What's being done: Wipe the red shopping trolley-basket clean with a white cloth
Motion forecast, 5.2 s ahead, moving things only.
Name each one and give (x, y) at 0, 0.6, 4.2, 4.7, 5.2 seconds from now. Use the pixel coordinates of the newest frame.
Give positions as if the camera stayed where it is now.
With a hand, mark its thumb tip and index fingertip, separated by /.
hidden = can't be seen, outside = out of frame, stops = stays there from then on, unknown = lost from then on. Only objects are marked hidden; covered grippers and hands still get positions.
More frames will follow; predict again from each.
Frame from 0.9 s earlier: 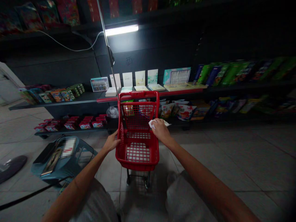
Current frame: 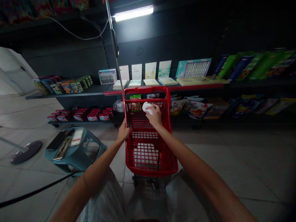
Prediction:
red shopping trolley-basket: (148, 134) (152, 132) (150, 128) stops
white cloth: (148, 108) (144, 106) (147, 120) stops
right hand: (148, 111)/(146, 109) (145, 109)/(143, 102) (150, 119)/(149, 117) (149, 120)/(148, 117) (147, 118)/(149, 115)

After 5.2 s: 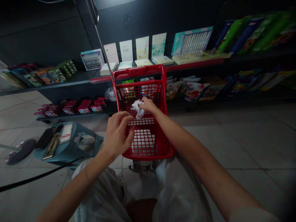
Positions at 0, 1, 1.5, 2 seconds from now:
white cloth: (138, 109) (145, 95) stops
left hand: (131, 123)/(129, 114) (125, 114)/(118, 101) stops
right hand: (140, 106)/(141, 102) (149, 97)/(149, 93) unknown

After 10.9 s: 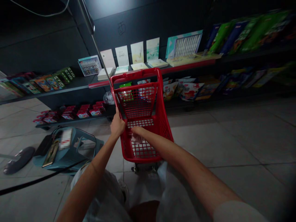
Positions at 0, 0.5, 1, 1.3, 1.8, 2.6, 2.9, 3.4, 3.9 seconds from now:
red shopping trolley-basket: (141, 117) (138, 117) (135, 115) (133, 116) (130, 117) (132, 116) (134, 116) (138, 110) (138, 108)
white cloth: hidden (138, 150) (126, 148) (128, 150) (136, 152) (134, 148) (132, 147) (131, 139) (132, 135)
left hand: (123, 119)/(117, 107) (121, 118)/(115, 106) (114, 118)/(111, 105) (117, 121)/(116, 112) (132, 144)/(132, 140) (130, 146)/(126, 152) (128, 145)/(123, 150) (124, 130)/(119, 138) (120, 126)/(115, 134)

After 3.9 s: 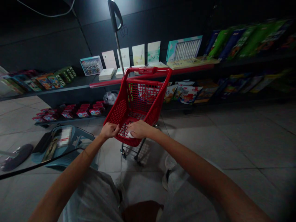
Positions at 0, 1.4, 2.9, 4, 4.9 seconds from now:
red shopping trolley-basket: (137, 109) (131, 110) (141, 105) (141, 104) (144, 103)
white cloth: (131, 134) (138, 109) (146, 101) hidden (125, 122)
left hand: (119, 126)/(114, 133) (118, 136)/(115, 139) (112, 118)/(115, 115) (117, 118)/(116, 114) (117, 119)/(117, 115)
right hand: (130, 132)/(130, 133) (139, 108)/(140, 108) (147, 107)/(147, 103) unknown

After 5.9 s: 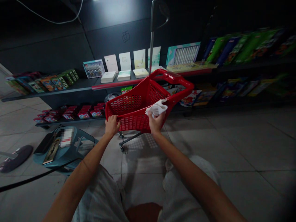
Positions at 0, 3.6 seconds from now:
left hand: (120, 121)/(119, 117) (114, 117)/(115, 112)

